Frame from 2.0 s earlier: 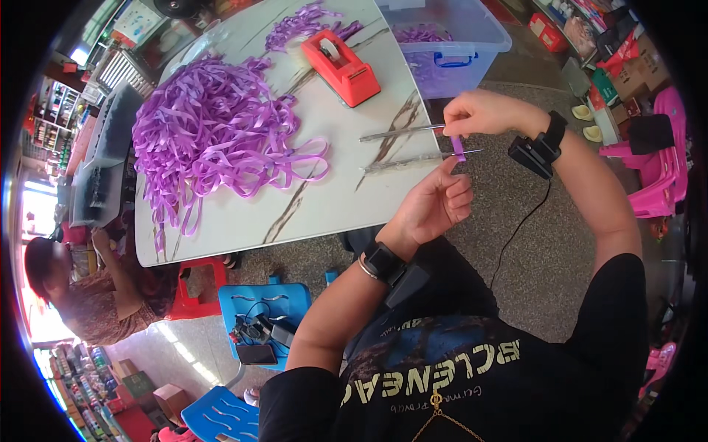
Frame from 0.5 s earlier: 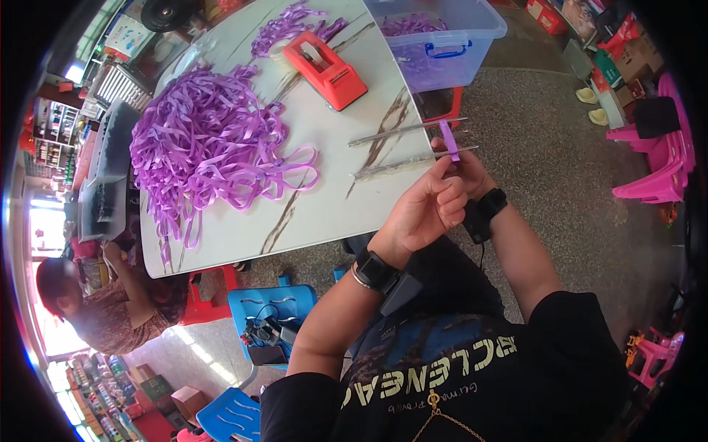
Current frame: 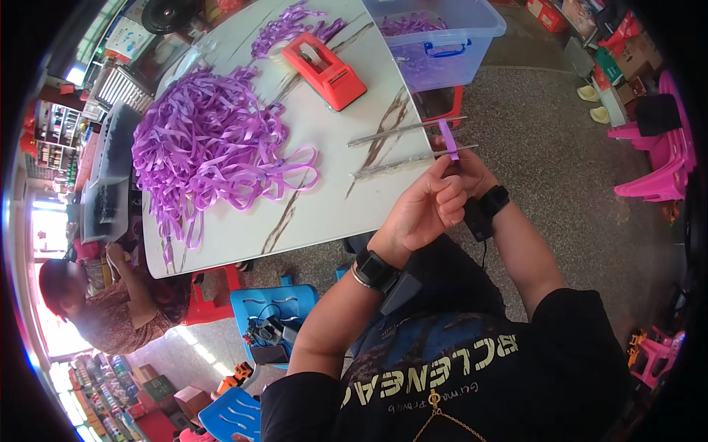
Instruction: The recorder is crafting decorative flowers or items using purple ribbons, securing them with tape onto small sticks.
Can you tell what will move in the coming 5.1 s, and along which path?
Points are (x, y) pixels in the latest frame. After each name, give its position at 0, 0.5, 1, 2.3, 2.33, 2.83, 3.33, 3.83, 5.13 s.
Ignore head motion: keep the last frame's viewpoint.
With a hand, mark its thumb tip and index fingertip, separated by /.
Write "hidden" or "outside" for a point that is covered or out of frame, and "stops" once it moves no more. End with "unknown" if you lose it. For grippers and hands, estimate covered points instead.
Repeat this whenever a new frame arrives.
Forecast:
purple ribbon bundle: (449, 140) (450, 139) (450, 139) (450, 140) (451, 140) (448, 139) (449, 139) (448, 140) (484, 147)
right hand: (439, 143)/(426, 140) (444, 144)/(426, 138) (450, 133)/(443, 138) (453, 136)/(447, 143) (452, 137)/(445, 144) (441, 136)/(433, 146) (466, 120)/(458, 137) (451, 131)/(446, 142) (476, 115)/(471, 126)

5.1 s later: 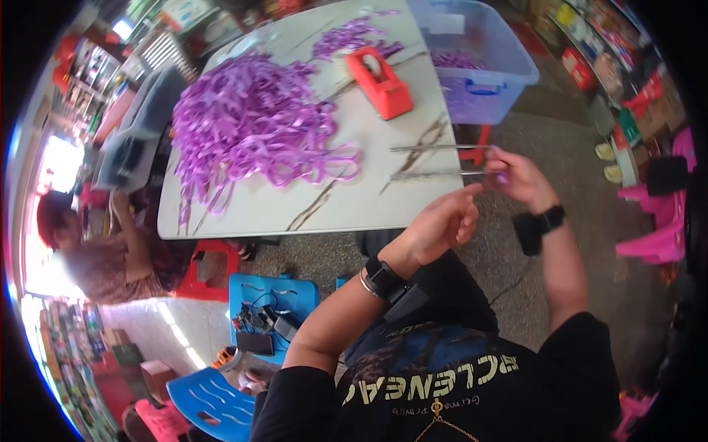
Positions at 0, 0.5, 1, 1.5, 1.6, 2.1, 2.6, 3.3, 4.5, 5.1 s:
purple ribbon bundle: (501, 177) (467, 102) hidden hidden hidden hidden hidden hidden hidden hidden
purple ribbon strip: hidden hidden hidden (311, 145) (336, 116) (444, 230) (445, 225) (479, 202) (449, 226) hidden
left hand: (466, 199)/(481, 189) (315, 199)/(328, 188) (302, 208)/(315, 205) (317, 201)/(328, 199) (319, 196)/(331, 195) (394, 195)/(396, 180) (425, 270)/(430, 262) (449, 183)/(450, 192) (469, 193)/(460, 190) (493, 184)/(485, 186)
right hand: (498, 148)/(492, 157) (457, 92)/(460, 101) (310, 147)/(308, 140) (314, 123)/(314, 124) (326, 93)/(323, 99) (408, 143)/(403, 146) (456, 199)/(446, 205) (502, 227)/(499, 217) (513, 300)/(512, 305) (523, 283)/(522, 284)

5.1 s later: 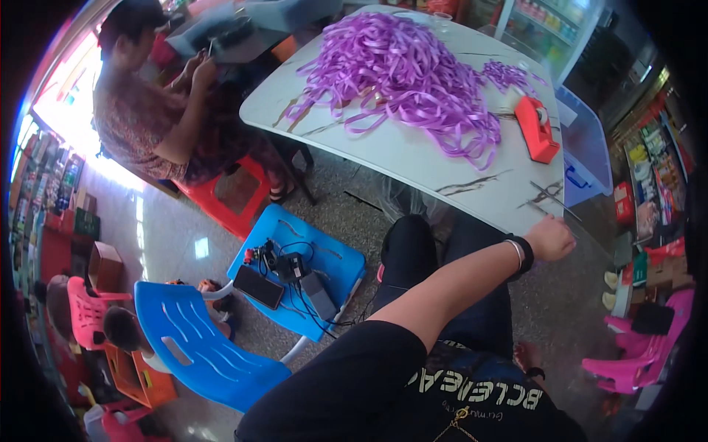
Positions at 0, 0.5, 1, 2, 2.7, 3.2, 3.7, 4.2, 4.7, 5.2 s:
purple ribbon strip: hidden hidden (545, 249) (502, 256) (523, 259) (551, 265) (532, 249) (525, 192) (564, 239) (572, 250)
purple ribbon strip: hidden hidden hidden (434, 368) (456, 372) (646, 276) (563, 143) (514, 139) hidden hidden
left hand: (570, 247)/(561, 246) (562, 253)/(553, 250) (552, 235)/(546, 237) (550, 235)/(547, 210) (540, 235)/(529, 231) (557, 249)/(551, 252) (534, 237)/(523, 256) (526, 175)/(530, 205) (558, 253)/(559, 255) (551, 254)/(550, 256)
right hand: (522, 344)/(521, 345) (510, 369)/(509, 367) (514, 364)/(510, 368) (448, 368)/(446, 372) (475, 365)/(473, 369) (646, 279)/(637, 276) (598, 75)/(580, 73) (547, 157)/(522, 139) (574, 247)/(575, 234) (586, 257)/(591, 248)

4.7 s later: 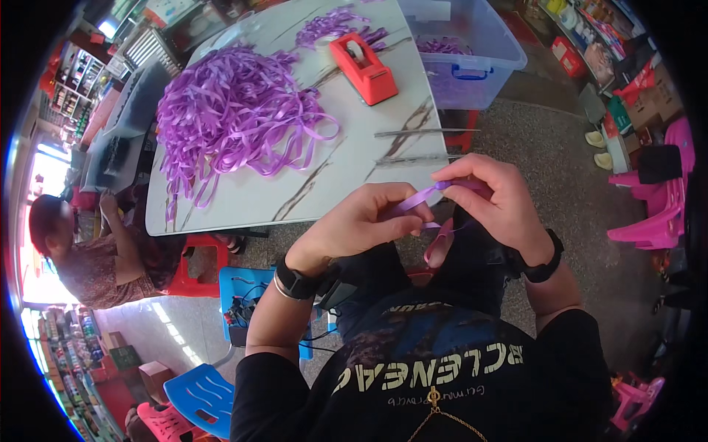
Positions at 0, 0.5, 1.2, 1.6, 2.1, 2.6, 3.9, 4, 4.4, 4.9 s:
purple ribbon strip: (423, 197) (445, 203) (450, 218) (448, 166) (453, 163) (413, 183) (460, 212) (462, 210) (468, 211) (485, 158)
left hand: (418, 221)/(428, 218) (410, 226)/(417, 224) (447, 206)/(455, 221) (441, 180)/(449, 177) (446, 179)/(451, 175) (335, 148)/(359, 171) (425, 214)/(449, 195) (427, 215)/(451, 197) (463, 198)/(462, 215) (442, 128)/(440, 121)
right hand: (450, 194)/(438, 179) (479, 197)/(476, 185) (461, 198)/(460, 197) (469, 198)/(473, 177) (436, 210)/(420, 204) (473, 250)/(467, 247) (486, 198)/(472, 210) (480, 196)/(467, 215) (477, 209)/(485, 204) (497, 140)/(494, 144)

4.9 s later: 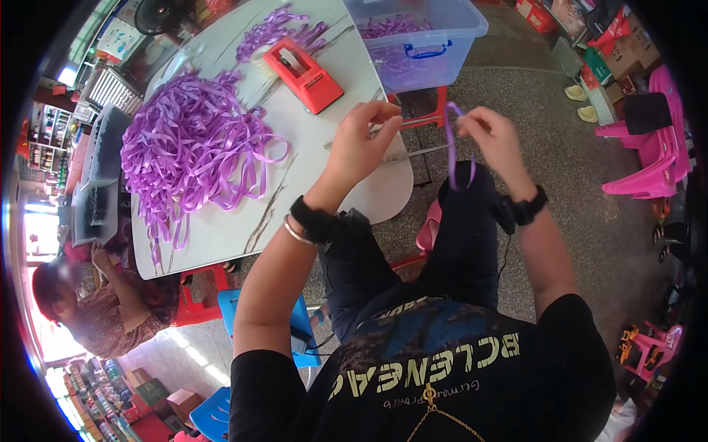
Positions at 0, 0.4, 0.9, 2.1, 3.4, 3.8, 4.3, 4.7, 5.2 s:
purple ribbon strip: (454, 144) (419, 125) (428, 169) (458, 210) (425, 169) (429, 160) (414, 126) (420, 142) (418, 138)
left hand: (397, 122)/(395, 114) (410, 118)/(408, 115) (415, 119)/(405, 117) (410, 117)/(402, 115) (417, 126)/(408, 122) (411, 123)/(406, 121) (401, 110)/(396, 114) (416, 126)/(408, 123) (411, 125)/(406, 121)
right hand: (463, 122)/(462, 126) (424, 137)/(422, 138) (444, 209)/(442, 210) (498, 323)/(493, 305) (439, 213)/(430, 219) (466, 202)/(449, 199) (412, 89)/(403, 100) (422, 156)/(420, 159) (423, 156)/(422, 157)

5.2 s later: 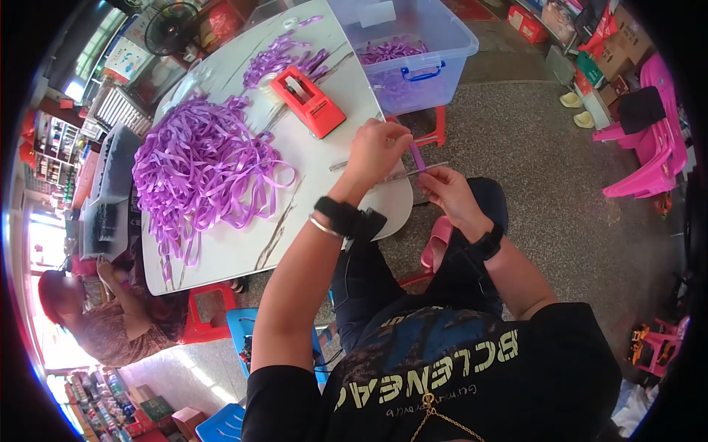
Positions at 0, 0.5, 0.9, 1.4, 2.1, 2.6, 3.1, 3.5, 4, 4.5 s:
left hand: (409, 144)/(405, 141) (415, 188)/(426, 181) (420, 181)/(432, 180) (418, 194)/(426, 178) stops
right hand: (422, 174)/(421, 174) (425, 173)/(420, 179) (426, 172)/(420, 182) (372, 101)/(366, 108) (307, 87)/(311, 91) (332, 121)/(339, 123) (345, 109)/(351, 104) (395, 140)/(407, 138) (420, 155)/(431, 149) (433, 136)/(446, 136)

